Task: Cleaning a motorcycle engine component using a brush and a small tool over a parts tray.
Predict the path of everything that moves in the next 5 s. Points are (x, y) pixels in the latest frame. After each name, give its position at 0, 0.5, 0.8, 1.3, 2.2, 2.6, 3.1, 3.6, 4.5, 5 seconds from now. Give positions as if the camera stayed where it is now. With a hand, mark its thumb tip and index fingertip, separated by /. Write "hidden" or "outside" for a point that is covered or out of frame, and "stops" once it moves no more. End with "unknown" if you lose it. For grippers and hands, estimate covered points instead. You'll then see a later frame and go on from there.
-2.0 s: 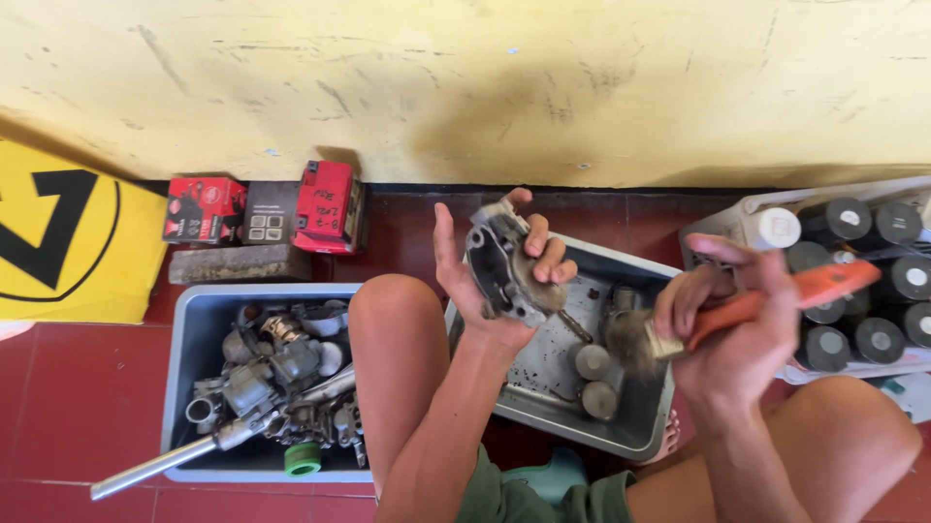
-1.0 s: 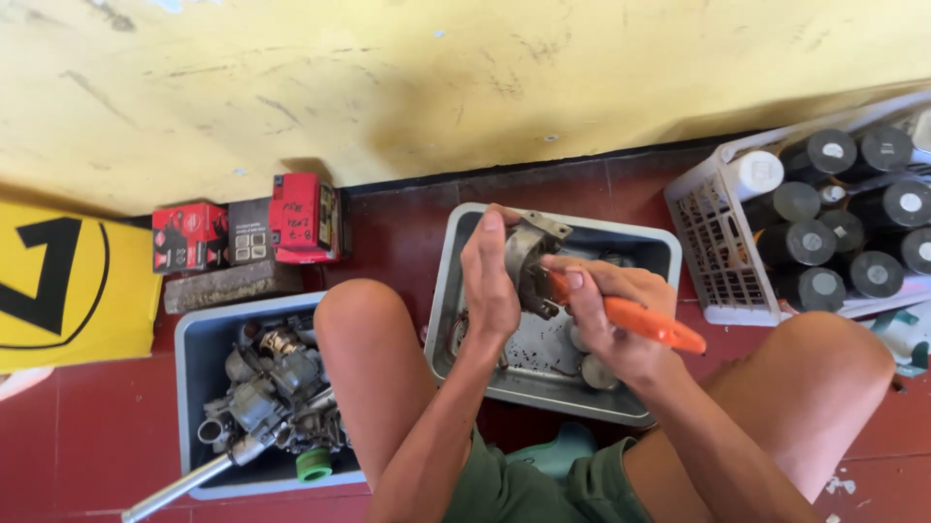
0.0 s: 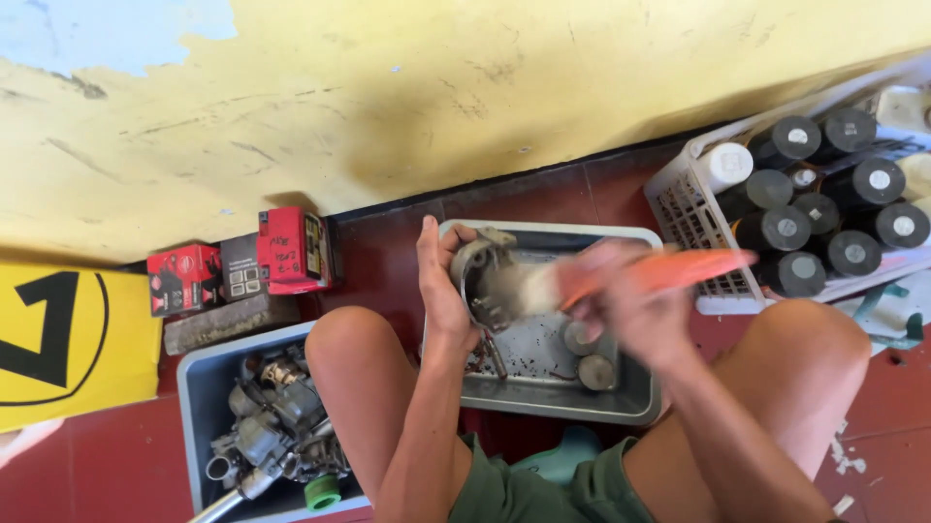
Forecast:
grey metal engine component with spring: (484, 276) (490, 267) (483, 277) (489, 285) (469, 267) (492, 272) (472, 267) (472, 290) (480, 262) (469, 267)
orange-handled paintbrush: (611, 276) (577, 289) (626, 268) (620, 266) (691, 234) (658, 259) (620, 294) (634, 295) (643, 263) (607, 285)
left hand: (423, 218)/(480, 235) (436, 221)/(489, 223) (420, 228)/(481, 239) (431, 220)/(515, 204) (447, 229)/(458, 233) (454, 242)/(497, 220) (432, 229)/(481, 206) (427, 261)/(496, 221) (446, 232)/(474, 217) (441, 240)/(457, 214)
right hand: (600, 256)/(573, 276) (537, 268)/(548, 310) (596, 244)/(591, 278) (599, 247)/(578, 276) (667, 221)/(667, 204) (650, 254)/(637, 237) (584, 291)/(575, 308) (602, 279)/(618, 304) (551, 275)/(560, 299) (594, 256)/(582, 276)

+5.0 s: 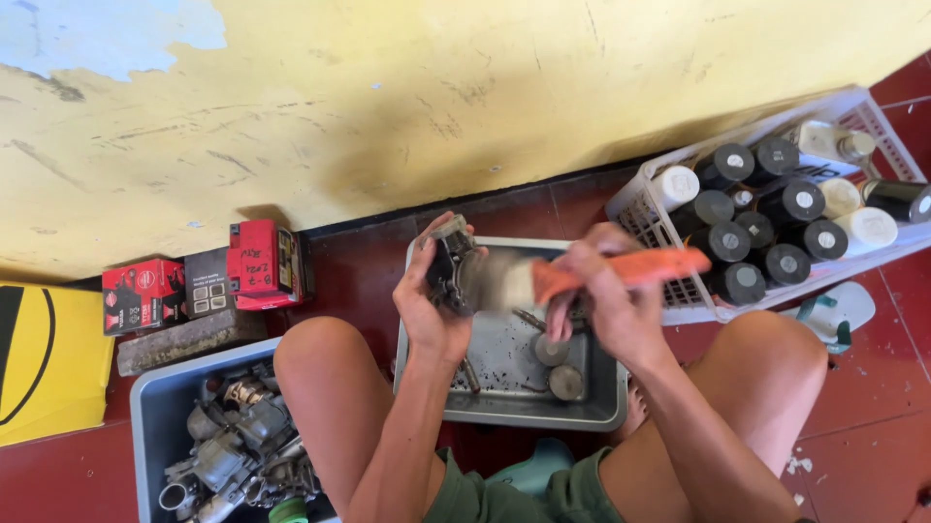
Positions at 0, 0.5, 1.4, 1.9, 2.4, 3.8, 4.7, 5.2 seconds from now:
grey metal engine component with spring: (454, 267) (457, 268) (454, 249) (465, 241) (482, 272) (456, 275) (466, 268) (490, 280)
orange-handled paintbrush: (585, 273) (554, 271) (589, 224) (554, 262) (565, 277) (530, 344) (579, 251) (541, 245)
left hand: (428, 241)/(443, 218) (423, 243)/(439, 214) (410, 233)/(435, 200) (425, 218)/(435, 190) (468, 249)/(485, 229) (385, 248)/(452, 219) (427, 239)/(454, 220) (506, 260)/(494, 241)
right hand: (573, 247)/(562, 267) (546, 247)/(532, 269) (591, 203)/(579, 203) (538, 258)/(532, 233) (547, 256)/(525, 262) (504, 359)/(478, 321) (545, 246)/(543, 220) (525, 224)/(519, 206)

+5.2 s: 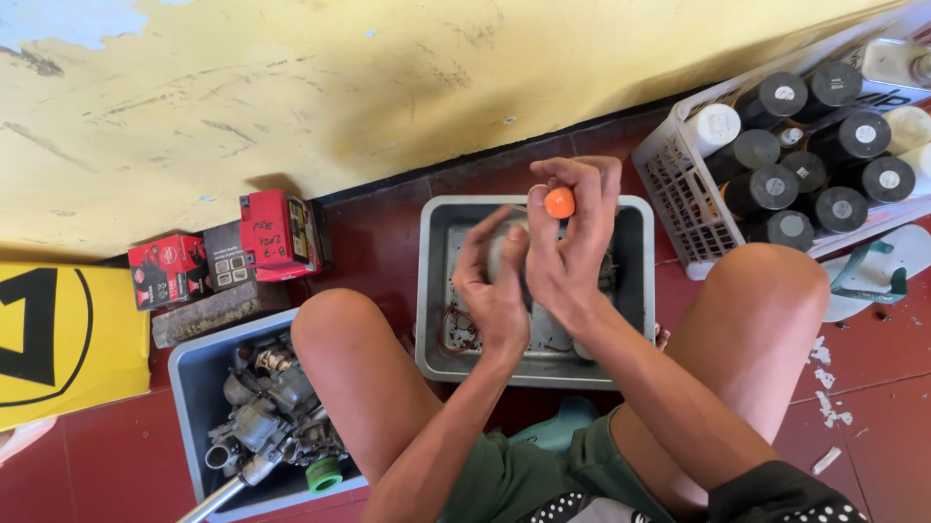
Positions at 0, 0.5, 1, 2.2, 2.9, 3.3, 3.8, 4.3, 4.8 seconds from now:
grey metal engine component with spring: (506, 250) (489, 229) (505, 214) (470, 225) (468, 245) (440, 235) (423, 231) (477, 220) (395, 219)
orange-handled paintbrush: (560, 211) (543, 196) (546, 251) (570, 237) (657, 205) (621, 232) (559, 270) hidden hidden
left hand: (523, 228)/(509, 207) (472, 207)/(492, 192) (527, 216)/(484, 169) (435, 195)/(482, 180) (392, 206)/(456, 168) (410, 225)/(464, 159) (392, 224)/(445, 185) (509, 234)/(463, 191) (406, 216)/(388, 219)
right hand: (542, 189)/(535, 167) (502, 221)/(536, 189) (549, 198)/(520, 252) (529, 215)/(529, 197) (643, 170)/(605, 155) (615, 186)/(578, 203) (537, 254)/(524, 283) (516, 208)/(528, 236) (505, 268)/(515, 277)

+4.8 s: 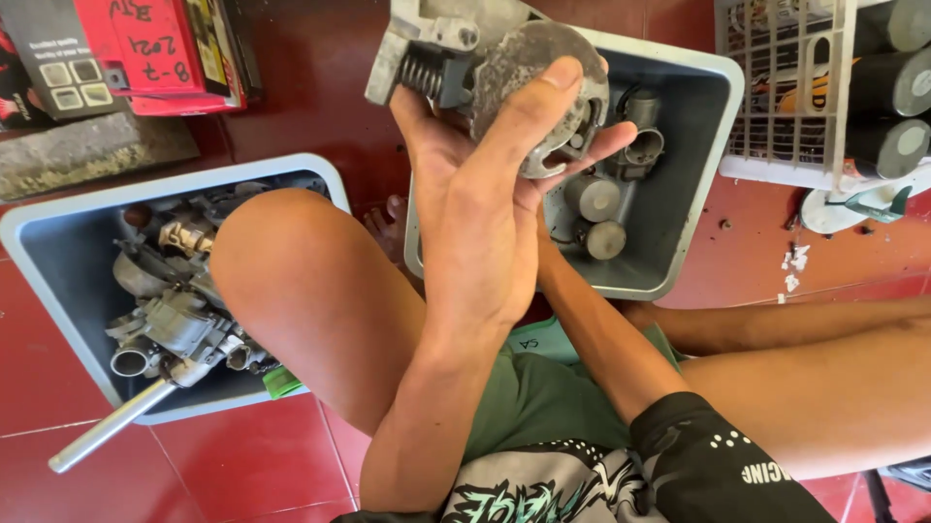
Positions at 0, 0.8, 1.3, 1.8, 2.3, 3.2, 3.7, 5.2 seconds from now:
grey metal engine component with spring: (509, 80) (499, 139) (586, 147) (732, 154) (711, 168) (692, 181) (686, 166) (695, 190)
small metal socket wrench: hidden hidden hidden (850, 143) (759, 164) (732, 190) (788, 148) (716, 170)
left hand: (562, 86)/(474, 72) (553, 127)/(463, 61) (715, 195)/(621, 72) (767, 168)/(762, 78) (760, 187)/(746, 104) (663, 205)/(706, 127) (689, 188)/(708, 110) (705, 208)/(711, 154)
right hand: (538, 142)/(546, 155) (551, 197)/(544, 184) (616, 180)/(589, 159) (912, 204)/outside (823, 232)/(840, 208) (785, 225)/(864, 262) (862, 197)/(876, 170) (752, 193)/(829, 234)

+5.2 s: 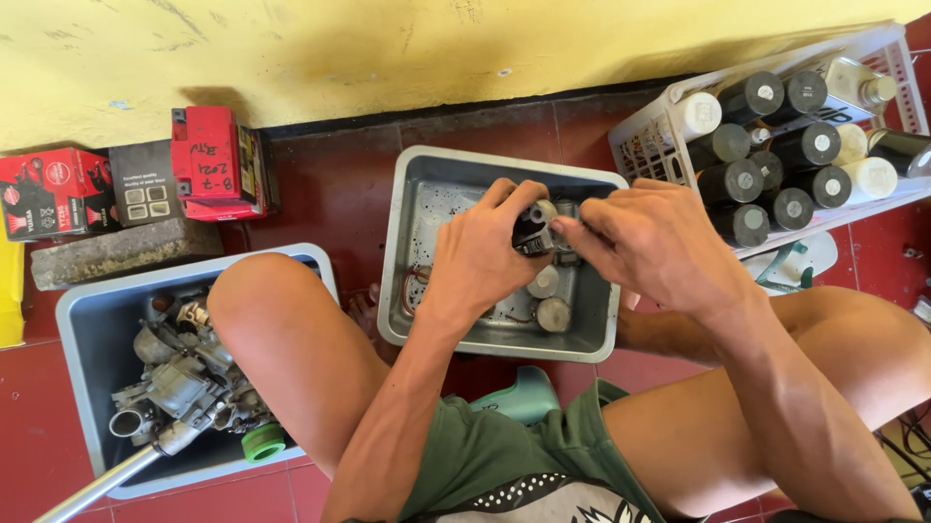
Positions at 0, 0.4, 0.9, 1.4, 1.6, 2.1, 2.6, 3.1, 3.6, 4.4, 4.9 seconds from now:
grey metal engine component with spring: (537, 230) (537, 225) (536, 227) (535, 237) (544, 249) (546, 257) (556, 265) (561, 270) (563, 275) (561, 277) (562, 267)
small metal socket wrench: (564, 225) (576, 224) (571, 225) (568, 236) (571, 243) (580, 259) (591, 254) (601, 254) (615, 251) (613, 253) (608, 247)
left hand: (546, 240)/(540, 206) (550, 246)/(542, 202) (546, 250)/(541, 204) (542, 261)/(542, 219) (547, 280)/(550, 231) (544, 292)/(556, 239) (553, 300)/(571, 256) (576, 312)/(590, 269) (585, 316)/(590, 278) (584, 316)/(582, 283) (584, 306)/(593, 259)
right hand: (559, 223)/(610, 245) (583, 225)/(594, 223) (584, 226)/(573, 221) (576, 239)/(578, 234) (570, 237)/(625, 265) (582, 256)/(636, 275) (587, 257)/(635, 276) (596, 258)/(650, 273) (597, 277)/(601, 254) (578, 271)/(621, 271) (595, 320)/(580, 207)

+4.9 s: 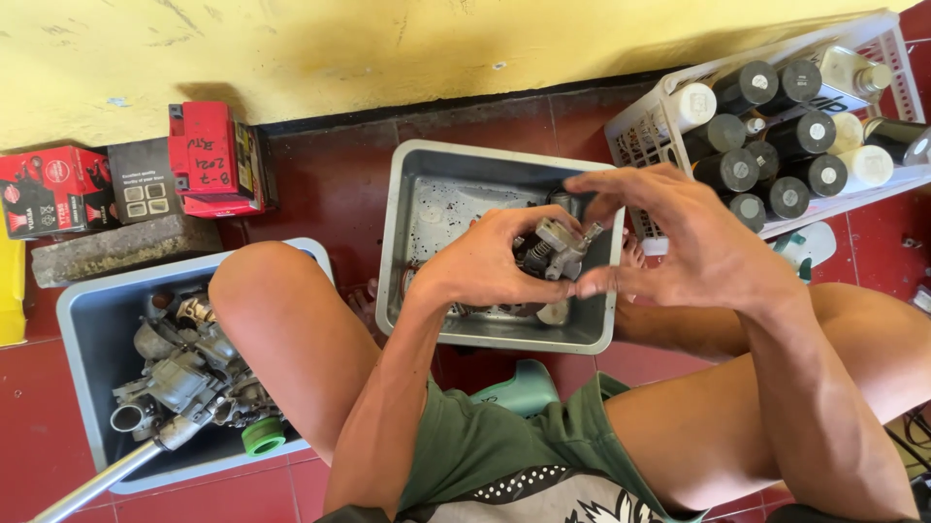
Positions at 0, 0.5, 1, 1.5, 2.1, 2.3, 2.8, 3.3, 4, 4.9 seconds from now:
grey metal engine component with spring: (553, 251) (557, 245) (563, 245) (559, 247) (559, 256) (557, 254) (562, 263) (517, 193) (503, 186) (501, 186)
small metal socket wrench: (596, 230) (593, 262) (598, 247) (590, 229) (590, 224) (589, 210) (588, 218) (576, 166) (565, 172) (565, 170)
left hand: (575, 290)/(584, 244) (596, 265)/(588, 205) (594, 266)/(584, 211) (596, 272)/(584, 229) (596, 276)/(599, 226) (594, 277)/(591, 237) (591, 298)/(597, 253) (536, 186)/(520, 144) (518, 168)/(474, 128) (522, 160)/(489, 128)
right hand: (585, 303)/(569, 190) (585, 285)/(564, 242) (587, 305)/(583, 227) (608, 209)/(585, 210) (599, 218)/(580, 212) (602, 196)/(574, 180) (583, 219)/(598, 219) (601, 170)/(601, 219) (577, 187)/(567, 221) (592, 196)/(574, 191)

